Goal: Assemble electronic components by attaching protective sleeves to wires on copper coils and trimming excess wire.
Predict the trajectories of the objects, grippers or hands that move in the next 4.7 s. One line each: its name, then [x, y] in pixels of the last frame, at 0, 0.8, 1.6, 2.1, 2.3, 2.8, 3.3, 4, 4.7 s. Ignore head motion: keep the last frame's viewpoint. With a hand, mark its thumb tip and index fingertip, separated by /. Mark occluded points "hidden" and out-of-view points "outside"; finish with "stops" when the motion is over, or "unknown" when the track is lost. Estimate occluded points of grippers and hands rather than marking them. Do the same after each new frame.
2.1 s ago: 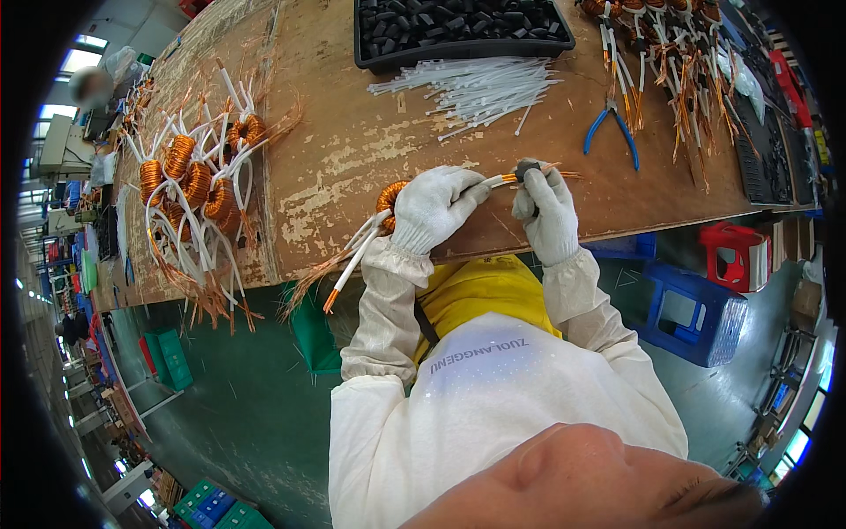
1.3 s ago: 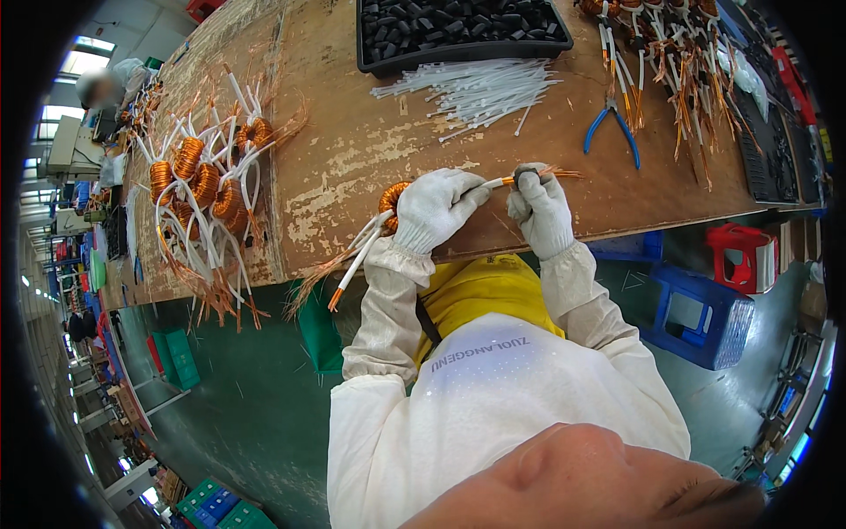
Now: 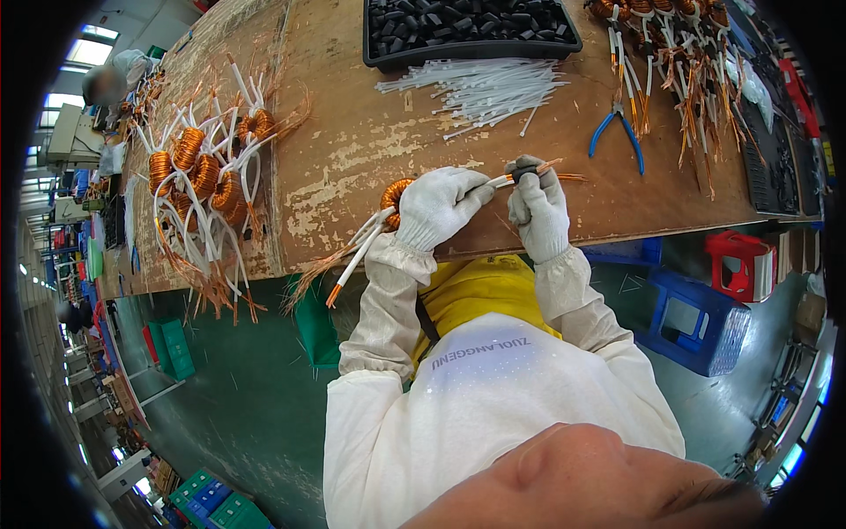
right hand: [527, 171]/[522, 161] [520, 174]/[518, 166] [512, 181]/[511, 170] [519, 185]/[513, 162] [518, 176]/[515, 172] [528, 180]/[521, 161] [511, 174]/[513, 176] [526, 180]/[524, 165] [508, 182]/[504, 174]

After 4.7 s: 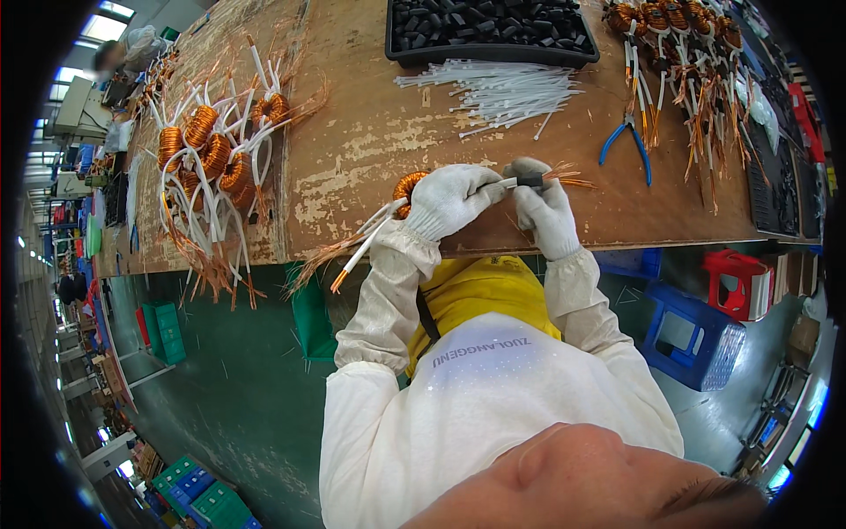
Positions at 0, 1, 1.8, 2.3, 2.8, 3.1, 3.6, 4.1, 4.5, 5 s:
left hand: [502, 190]/[500, 183] [503, 189]/[498, 182] [503, 195]/[500, 184] [497, 196]/[495, 187] [494, 193]/[492, 184] [496, 191]/[494, 184] [511, 186]/[509, 172] [515, 185]/[516, 171] [550, 175]/[548, 167] [514, 183]/[517, 168]
right hand: [520, 183]/[516, 174] [532, 169]/[533, 165] [518, 186]/[517, 177] [519, 187]/[516, 172] [514, 182]/[511, 171] [556, 164]/[553, 158] [539, 191]/[535, 184] [489, 206]/[487, 192] [476, 201]/[479, 183] [475, 194]/[478, 181]

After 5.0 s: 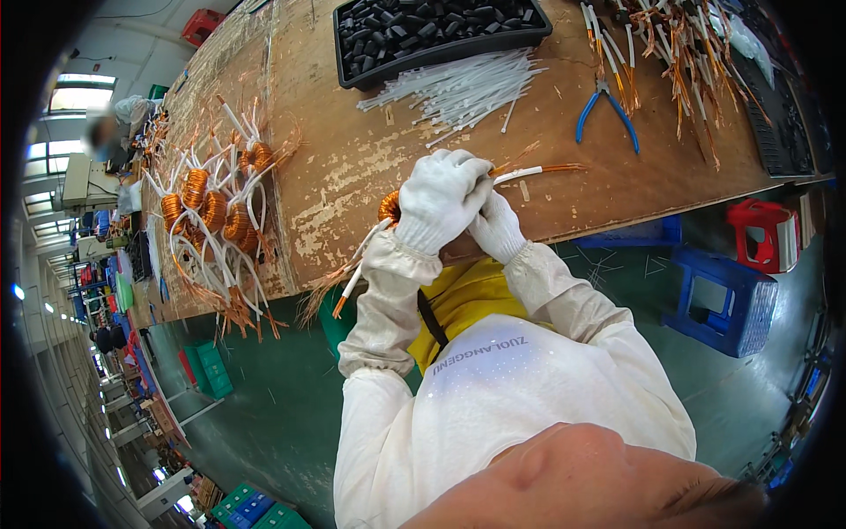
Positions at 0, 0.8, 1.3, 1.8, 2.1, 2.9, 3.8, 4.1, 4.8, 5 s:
black protective sleeve: hidden hidden hidden hidden hidden [563, 161] [552, 160] [551, 160] [539, 151] [537, 151]
left hand: [484, 185]/[484, 169] [568, 148]/[566, 147] [490, 179]/[488, 168] [539, 160]/[536, 156] [498, 129]/[508, 117] [522, 185]/[532, 160] [523, 181]/[527, 158] [523, 180]/[525, 158] [504, 201]/[502, 151] [498, 192]/[493, 149]
right hand: [454, 202]/[458, 187] [458, 207]/[447, 188] [456, 202]/[460, 186] [470, 189]/[452, 177] [489, 205]/[482, 189] [574, 165]/[575, 146] [556, 170]/[561, 146] [555, 168]/[555, 140] [553, 155]/[543, 137] [549, 150]/[541, 133]

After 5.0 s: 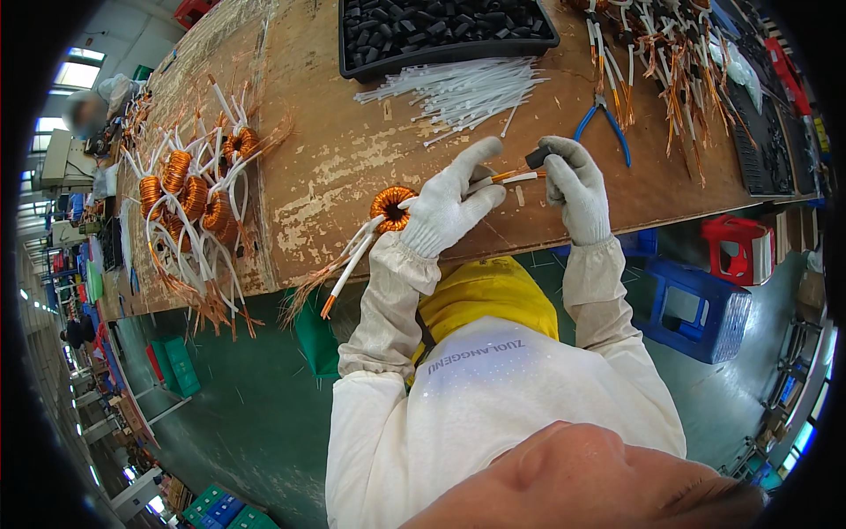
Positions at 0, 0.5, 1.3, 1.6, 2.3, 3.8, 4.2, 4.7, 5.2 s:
black protective sleeve: [538, 156] [543, 159] [545, 160] [547, 161] [548, 163] [583, 154] [567, 159] [564, 161] [557, 163]
left hand: [497, 194]/[494, 151] [505, 187]/[514, 163] [516, 179]/[523, 162] [515, 180]/[521, 162] [521, 181]/[522, 163] stops
right hand: [551, 157]/[543, 140] [557, 162]/[548, 147] [558, 164]/[551, 146] [559, 164]/[550, 144] [558, 172]/[551, 146] [574, 158]/[574, 136] [567, 168]/[562, 144] [569, 169]/[567, 146] [565, 169]/[560, 148]

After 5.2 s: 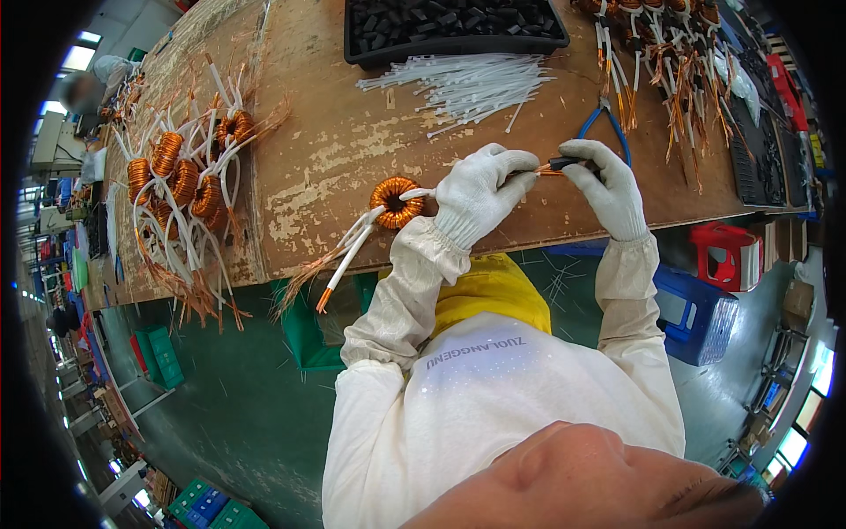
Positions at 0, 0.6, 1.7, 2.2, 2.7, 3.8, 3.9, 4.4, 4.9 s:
black protective sleeve: [562, 163] [549, 166] [531, 165] [509, 171] [513, 165] [503, 176] [498, 179] [476, 186] [462, 184]
left hand: [526, 181]/[528, 163] [501, 190]/[495, 160] [480, 184]/[478, 173] [481, 184]/[478, 173] [465, 193]/[477, 169] [463, 194]/[468, 179] [463, 195]/[467, 181] [475, 201]/[473, 160] [459, 194]/[458, 180]
right hand: [570, 169]/[565, 148] [550, 170]/[548, 154] [532, 167]/[522, 154] [512, 174]/[506, 163] [518, 169]/[511, 159] [502, 176]/[500, 163] [494, 184]/[491, 170] [488, 182]/[486, 175] [494, 170]/[490, 165]

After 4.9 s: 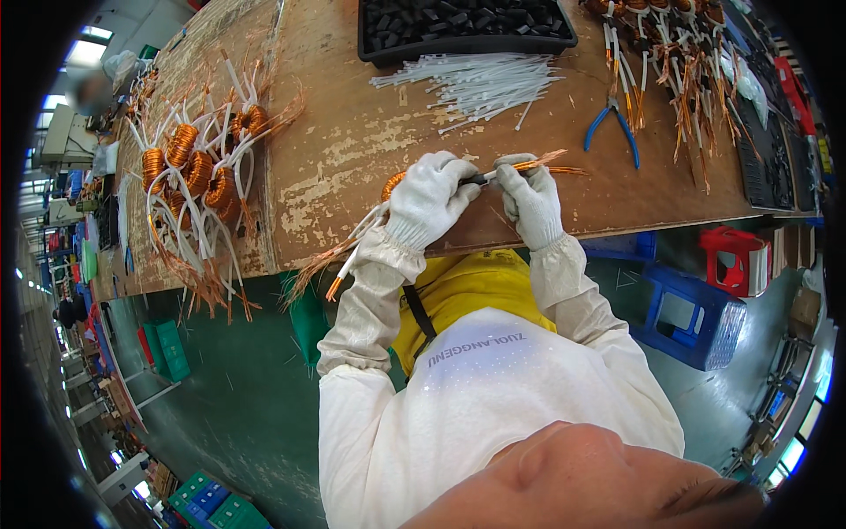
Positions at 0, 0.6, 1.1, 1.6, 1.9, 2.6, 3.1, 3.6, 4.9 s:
black protective sleeve: [473, 180] [455, 184] [459, 180] [458, 182] [451, 185] [434, 192] stops
black protective sleeve: hidden hidden hidden hidden hidden [613, 202] [607, 195] [609, 191] [598, 182]
left hand: [470, 190]/[470, 176] [454, 192]/[457, 176] [456, 187]/[461, 171] [455, 190]/[460, 174] [483, 200]/[492, 181] [548, 180]/[544, 173] [549, 179]/[548, 170] [549, 180]/[555, 168] [576, 174]/[564, 172]
right hand: [505, 166]/[501, 161] [552, 154]/[545, 154] [502, 162]/[485, 155] [533, 148]/[513, 147] [641, 153]/[630, 143] [628, 203]/[620, 186] [614, 201]/[613, 187] [611, 198]/[612, 181] [609, 189]/[612, 176]

